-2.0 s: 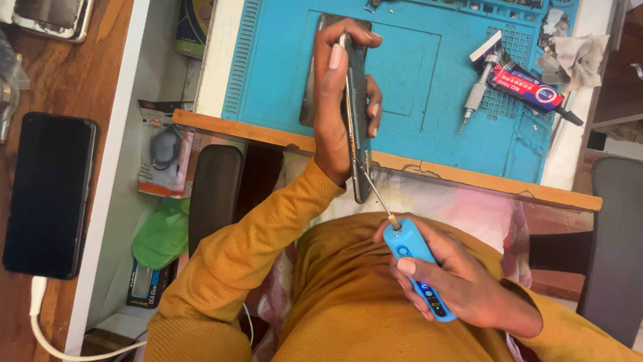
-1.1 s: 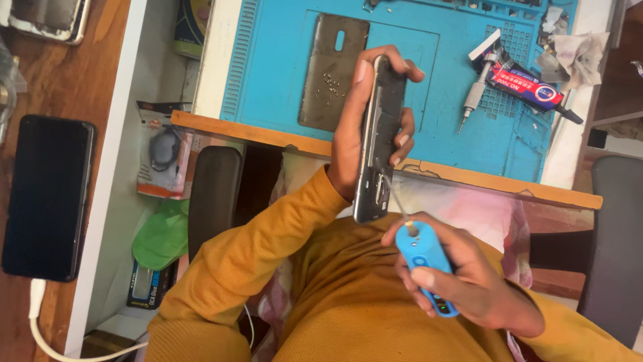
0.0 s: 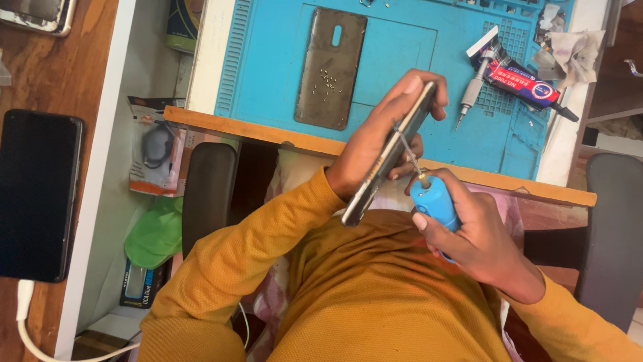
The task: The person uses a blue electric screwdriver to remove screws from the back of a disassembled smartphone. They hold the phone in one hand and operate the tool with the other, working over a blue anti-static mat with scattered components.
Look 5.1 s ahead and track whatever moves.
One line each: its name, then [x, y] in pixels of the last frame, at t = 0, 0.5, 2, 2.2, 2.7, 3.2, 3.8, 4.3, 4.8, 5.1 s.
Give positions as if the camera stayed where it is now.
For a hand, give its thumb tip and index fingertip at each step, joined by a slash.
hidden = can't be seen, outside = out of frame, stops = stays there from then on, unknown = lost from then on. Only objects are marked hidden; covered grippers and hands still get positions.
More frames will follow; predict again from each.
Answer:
black smartphone with back cover removed: [390, 154] [389, 172] [397, 178] [398, 180] [388, 164] [394, 211] [387, 219] [359, 162] [359, 144] [360, 144]
blue electric screwdriver: [438, 211] [442, 214] [450, 185] [448, 186] [449, 193] [524, 194] [518, 189] [628, 171] [427, 282] [419, 286]
left hand: [407, 84]/[440, 99] [417, 94]/[433, 106] [410, 102]/[424, 100] [403, 98]/[416, 100] [370, 77]/[380, 86] [454, 161]/[470, 176] [448, 155]/[456, 185] [363, 72]/[370, 81] [347, 46]/[389, 77] [345, 51]/[383, 80]
right hand: [417, 217]/[416, 195] [423, 210]/[416, 184] [424, 185]/[456, 136] [422, 187]/[450, 141] [426, 197]/[442, 154] [486, 186]/[526, 154] [474, 170]/[511, 156] outside [409, 275]/[369, 234] [398, 282]/[362, 244]

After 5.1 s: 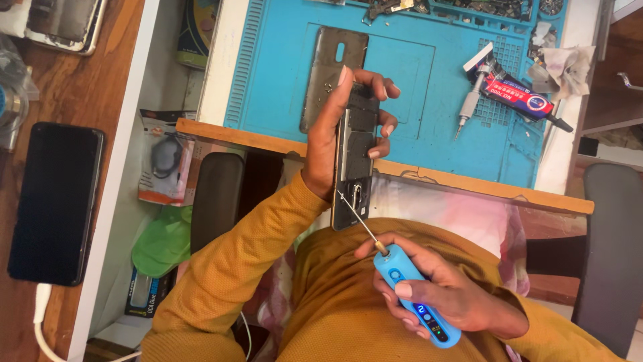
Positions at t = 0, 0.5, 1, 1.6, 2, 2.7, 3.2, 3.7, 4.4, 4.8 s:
black smartphone with back cover removed: [356, 157] [358, 163] [360, 164] [362, 165] [364, 167] [365, 169] [366, 170] [365, 177] stops
blue electric screwdriver: [416, 295] [412, 291] [411, 287] [411, 283] [414, 281] [412, 276] [414, 270] [416, 266] [416, 261] [417, 258]
left hand: [339, 70]/[376, 96] [335, 80]/[363, 106] [339, 80]/[364, 110] [343, 80]/[366, 111] [345, 82]/[368, 111] [345, 85]/[369, 113] [350, 85]/[372, 118] [371, 87]/[388, 133] [370, 90]/[393, 136] [369, 90]/[392, 136]
right hand: [395, 290]/[361, 253] [390, 287]/[363, 249] [389, 281]/[362, 246] [388, 276]/[363, 246] [390, 274]/[366, 246] [388, 271]/[367, 244] [390, 266]/[369, 240] [390, 265]/[373, 239] [391, 257]/[374, 232] [393, 252]/[375, 227]

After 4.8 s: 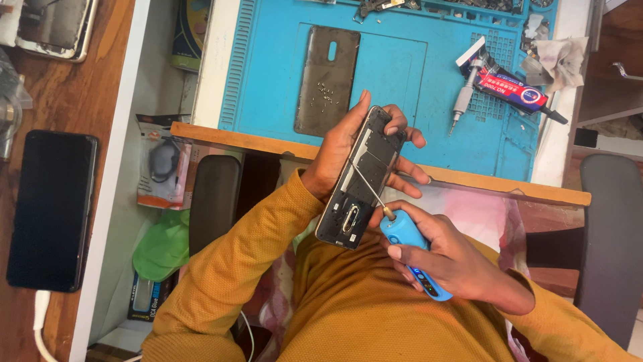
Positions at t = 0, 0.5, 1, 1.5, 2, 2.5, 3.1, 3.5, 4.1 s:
black smartphone with back cover removed: [363, 177] [355, 169] [353, 169] [355, 169] stops
blue electric screwdriver: [414, 254] [421, 264] [421, 274] [417, 274] [414, 271] [415, 271] [420, 250] [414, 254] [406, 256]
left hand: [362, 88]/[387, 134] [335, 76]/[371, 119] [336, 78]/[366, 117] [337, 81]/[366, 116] [338, 84]/[366, 117] [336, 86]/[366, 118] [340, 80]/[372, 119] [346, 77]/[374, 120] [350, 81]/[373, 122]
right hand: [390, 249]/[373, 225] [398, 264]/[372, 212] [395, 270]/[364, 223] [391, 264]/[362, 229] [386, 260]/[361, 231] [390, 259]/[364, 229] [396, 248]/[373, 208] [388, 253]/[372, 224] [381, 252]/[369, 227]

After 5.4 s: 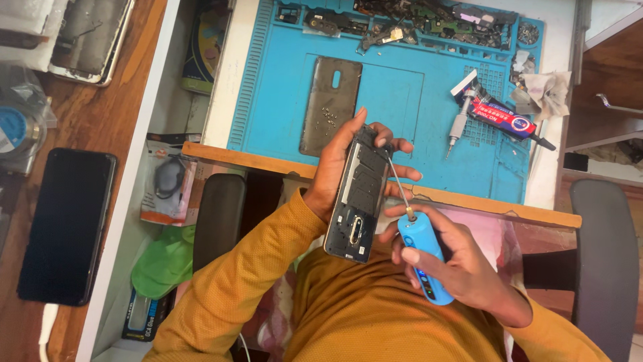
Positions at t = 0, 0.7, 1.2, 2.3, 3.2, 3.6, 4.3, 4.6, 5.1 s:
black smartphone with back cover removed: [360, 194] [356, 196] [357, 197] [342, 187] [347, 190] [350, 191] [356, 191] stops
blue electric screwdriver: [425, 256] [416, 253] [428, 246] [426, 282] [419, 281] [418, 278] [415, 272] stops
left hand: [355, 107]/[374, 147] [358, 111]/[378, 155] [360, 111]/[378, 155] [319, 101]/[341, 130] [322, 108]/[344, 136] [320, 111]/[346, 140] [321, 114]/[351, 142] stops
right hand: [405, 251]/[389, 213] [398, 250]/[379, 225] [407, 241]/[390, 220] [404, 272]/[368, 242] [398, 266]/[367, 247] [397, 262]/[368, 248] [393, 257]/[367, 245] stops

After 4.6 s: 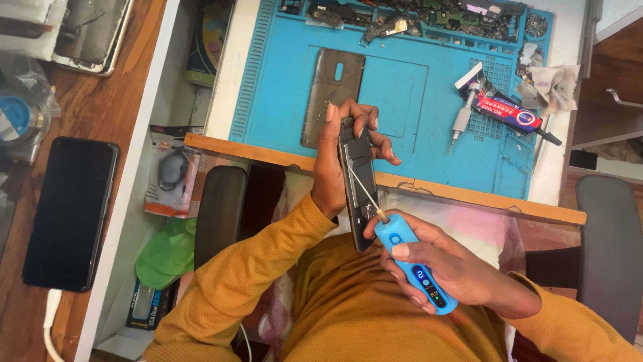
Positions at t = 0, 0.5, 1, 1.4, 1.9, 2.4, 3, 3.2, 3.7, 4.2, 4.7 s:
black smartphone with back cover removed: [359, 185] [359, 185] [365, 188] [357, 200] [353, 197] [354, 198] [354, 200] [356, 192] [351, 188] [345, 180] [348, 182]
blue electric screwdriver: [416, 263] [414, 262] [421, 257] [422, 242] [421, 239] [429, 236] [431, 234] [436, 232] [441, 265] [428, 285] [427, 275]
left hand: [326, 108]/[357, 134] [326, 108]/[356, 136] [339, 105]/[366, 138] [383, 115]/[387, 165] [383, 115]/[381, 163] [380, 113]/[385, 161] [381, 113]/[384, 160] [386, 106]/[389, 156] [352, 89]/[375, 146] [345, 91]/[358, 138] [336, 94]/[359, 135]
right hand: [393, 249]/[369, 237] [392, 249]/[369, 236] [402, 243]/[376, 227] [402, 248]/[382, 214] [404, 241]/[386, 207] [412, 233]/[395, 198] [415, 230]/[396, 187] [414, 227]/[400, 180] [423, 257]/[381, 219] [409, 270]/[369, 249] [409, 257]/[367, 245]

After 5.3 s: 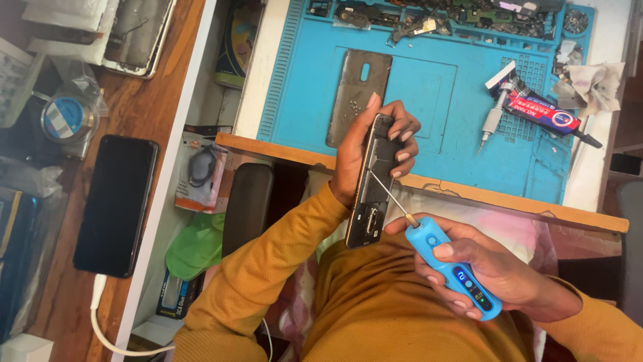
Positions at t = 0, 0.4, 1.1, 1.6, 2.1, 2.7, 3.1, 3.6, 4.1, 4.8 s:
blue electric screwdriver: [453, 267] [451, 268] [451, 264] [450, 263] [449, 261] [450, 259] [449, 257] [451, 253] [451, 251] [451, 246]
left hand: [370, 95]/[386, 136] [371, 92]/[387, 134] [375, 91]/[390, 135] [374, 91]/[390, 133] [373, 91]/[394, 139] [380, 91]/[395, 142] [379, 92]/[396, 142] [381, 93]/[398, 143] [385, 93]/[400, 146] [404, 99]/[408, 155]
right hand: [437, 250]/[393, 231] [432, 253]/[390, 227] [432, 251]/[393, 220] [428, 250]/[392, 218] [430, 248]/[394, 216] [430, 245]/[395, 209] [429, 245]/[395, 208] [430, 240]/[397, 202] [430, 239]/[398, 199] [430, 237]/[404, 195]

